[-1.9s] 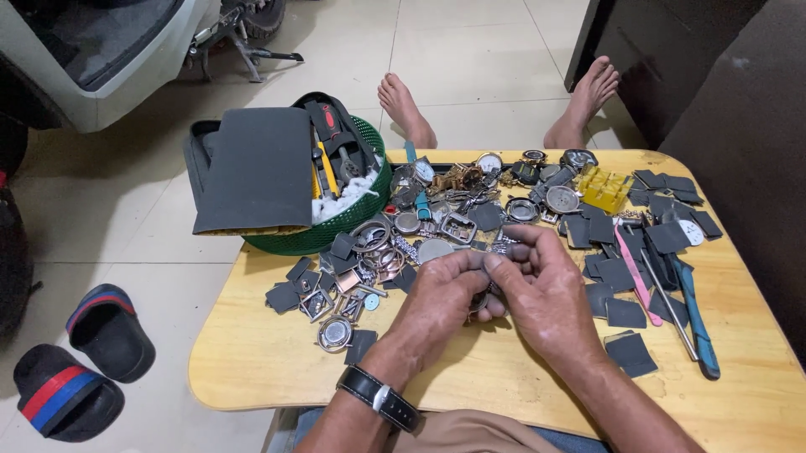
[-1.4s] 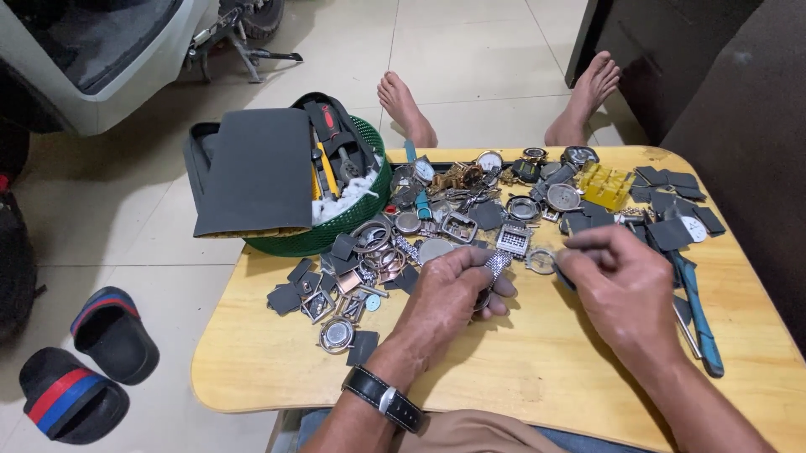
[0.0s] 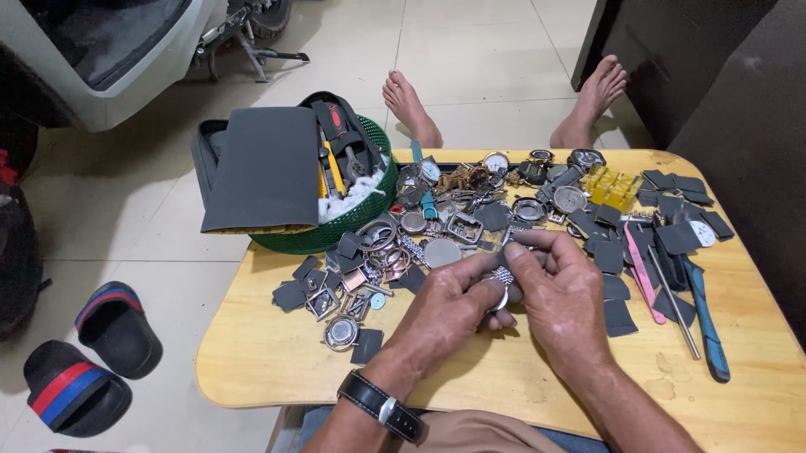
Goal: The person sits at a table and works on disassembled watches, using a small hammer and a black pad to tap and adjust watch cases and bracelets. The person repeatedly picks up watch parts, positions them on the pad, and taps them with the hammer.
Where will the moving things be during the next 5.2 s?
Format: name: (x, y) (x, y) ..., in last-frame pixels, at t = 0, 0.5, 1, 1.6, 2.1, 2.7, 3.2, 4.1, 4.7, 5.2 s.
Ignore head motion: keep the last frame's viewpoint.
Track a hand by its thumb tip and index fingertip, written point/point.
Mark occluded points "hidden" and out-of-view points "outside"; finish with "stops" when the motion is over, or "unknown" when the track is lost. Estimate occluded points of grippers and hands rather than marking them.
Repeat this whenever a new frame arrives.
round watch with silver link bracelet: (500, 284) (498, 284) (544, 272) (543, 274) (535, 277) (522, 277) (502, 285) (497, 285) (499, 290) (494, 285)
small folded dark sandpaper piece: hidden (507, 260) (557, 246) (554, 249) (537, 248) (518, 257) (502, 265) hidden hidden (501, 267)
square silver watch case with grid face: (516, 237) (516, 237) (516, 237) (516, 228) (422, 213) (425, 222) (427, 230) stops
left hand: (501, 290)/(517, 259) (501, 285)/(505, 267) (506, 266)/(513, 272) (523, 234)/(497, 227) (446, 213)/(421, 192) (467, 226)/(455, 214) (494, 277)/(504, 290) (496, 288)/(508, 297) (501, 297)/(511, 311) (503, 295)/(509, 299)
right hand: (511, 258)/(515, 239) (511, 267)/(518, 238) (562, 248)/(572, 227) (561, 251)/(569, 232) (545, 251)/(552, 234) (531, 245)/(543, 230) (509, 254)/(522, 243) (500, 267)/(508, 236) (504, 260)/(512, 239) (505, 256)/(513, 232)

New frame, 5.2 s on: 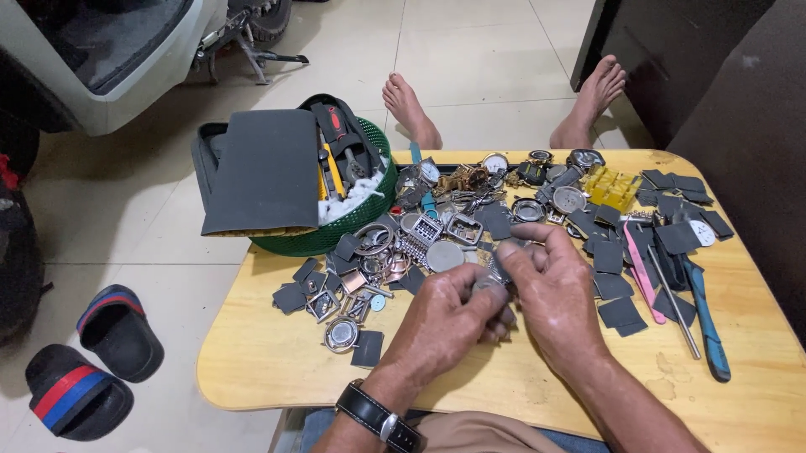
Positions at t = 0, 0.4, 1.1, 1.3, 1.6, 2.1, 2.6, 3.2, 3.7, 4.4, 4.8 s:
left hand: (501, 295)/(508, 299) (500, 307)/(511, 287) (497, 292)/(515, 293) (505, 292)/(512, 299) (496, 288)/(511, 297) (487, 281)/(485, 255) (490, 277)/(488, 306) (505, 287)/(517, 281) (496, 288)/(511, 284) (499, 284)/(515, 276) (503, 289)/(517, 277)
right hand: (504, 256)/(511, 231) (499, 256)/(511, 235) (503, 256)/(507, 234) (505, 252)/(512, 235) (500, 252)/(505, 244) (511, 255)/(508, 242) (506, 250)/(508, 246) (520, 249)/(529, 239) (507, 260)/(506, 248) (505, 263)/(513, 234) (518, 255)/(528, 238)

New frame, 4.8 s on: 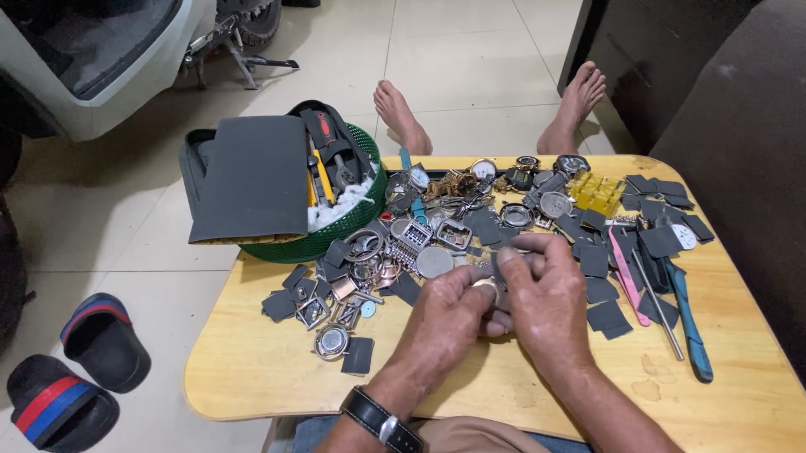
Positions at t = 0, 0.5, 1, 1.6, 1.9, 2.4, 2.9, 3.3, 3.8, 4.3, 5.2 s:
round watch with silver link bracelet: (486, 288) (483, 286) (488, 286) (492, 287) (491, 285) (490, 293) (496, 298) (499, 288) (509, 286) (501, 281) (496, 301)
small folded dark sandpaper piece: (499, 268) (494, 271) (501, 266) (502, 270) (504, 271) (505, 273) (507, 275) (511, 271) (515, 266) hidden hidden
left hand: (491, 294)/(505, 281) (499, 292)/(511, 286) (497, 293)/(510, 286) (498, 291)/(513, 289) (493, 289)/(507, 281) (491, 280)/(505, 291) (500, 293)/(519, 281) (502, 292)/(515, 295) (507, 293)/(520, 295) (502, 278)/(518, 283) (502, 282)/(517, 286)
right hand: (506, 260)/(516, 243) (501, 265)/(509, 245) (507, 258)/(512, 250) (507, 262)/(520, 236) (506, 266)/(503, 244) (496, 264)/(502, 248) (508, 260)/(518, 241) (510, 265)/(525, 233) (522, 253)/(527, 239) (509, 263)/(513, 245) (502, 269)/(516, 230)

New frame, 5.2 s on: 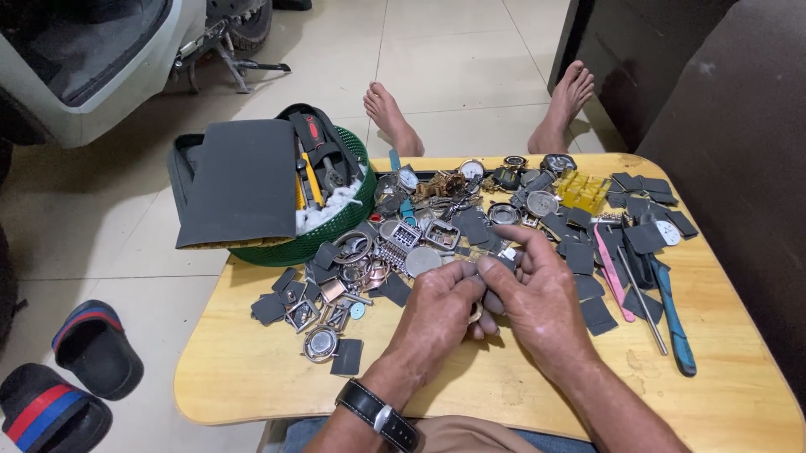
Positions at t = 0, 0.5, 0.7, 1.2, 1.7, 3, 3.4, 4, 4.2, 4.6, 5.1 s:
small folded dark sandpaper piece: hidden (492, 266) (494, 266) (498, 265) (498, 265) (554, 262) (483, 270) (490, 278) (497, 272) (486, 274) (494, 272)
left hand: (484, 281)/(500, 285) (486, 281)/(502, 281) (486, 278)/(496, 291) (481, 285)/(499, 285) (480, 281)/(494, 288) (473, 278)/(487, 266) (483, 285)/(498, 290) (483, 280)/(497, 285) (492, 293)/(502, 292) (492, 298)/(504, 278) (493, 297)/(502, 288)
right hand: (484, 268)/(498, 229) (490, 258)/(496, 242) (480, 266)/(476, 258) (495, 258)/(497, 241) (486, 271)/(496, 252) (560, 245)/(580, 228) (487, 258)/(495, 245) (495, 264)/(489, 258) (508, 257)/(505, 254) (495, 263)/(493, 257) (502, 264)/(506, 248)

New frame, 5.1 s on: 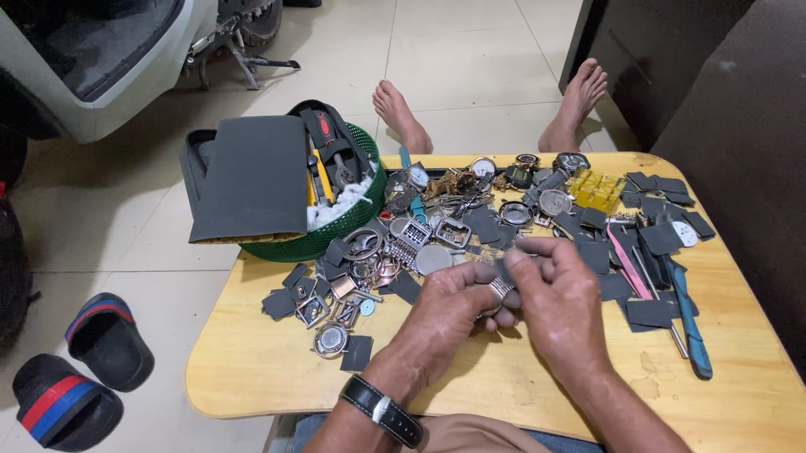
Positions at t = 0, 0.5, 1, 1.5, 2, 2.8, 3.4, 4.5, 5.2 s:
left hand: (503, 296)/(513, 287) (495, 299)/(509, 301) (494, 298)/(512, 296) (498, 306)/(508, 301) (491, 280)/(516, 282) (502, 291)/(507, 299) (490, 279)/(513, 280) (499, 281)/(510, 296) (501, 288)/(518, 294)
right hand: (513, 263)/(517, 247) (510, 268)/(519, 253) (512, 269)/(525, 245) (507, 272)/(521, 250) (503, 280)/(515, 248) (501, 277)/(521, 241) (496, 271)/(511, 249) (503, 276)/(500, 256) (518, 255)/(527, 245)

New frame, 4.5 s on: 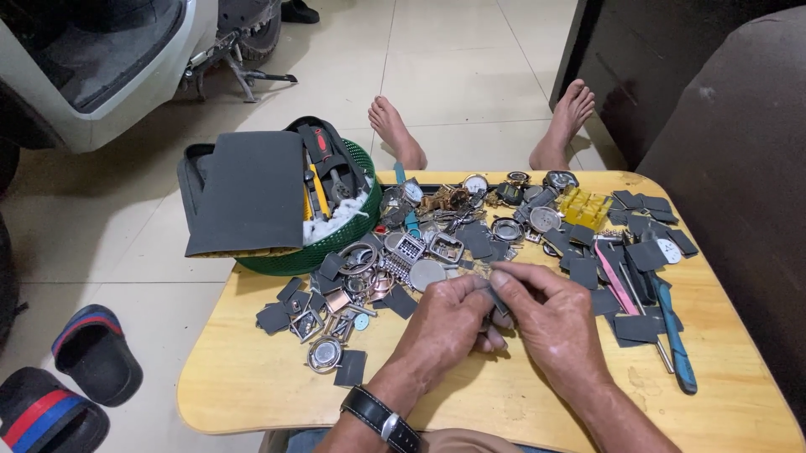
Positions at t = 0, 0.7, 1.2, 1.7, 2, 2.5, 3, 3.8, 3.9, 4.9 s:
round watch with silver link bracelet: (487, 312) (500, 302) (505, 307) (503, 309) (504, 307) (498, 309) (503, 299) (488, 321) (488, 321) (488, 313)
small folded dark sandpaper piece: (499, 301) (506, 284) (506, 286) (507, 290) (506, 291) (510, 288) (514, 285) hidden hidden hidden
right hand: (497, 291)/(494, 271) (512, 271)/(521, 261) (512, 272)/(522, 264) (513, 277)/(524, 264) (511, 277)/(522, 269) (498, 287)/(506, 271) (522, 276)/(529, 263) (497, 292)/(513, 268) (499, 289)/(516, 268) (501, 294)/(508, 265)

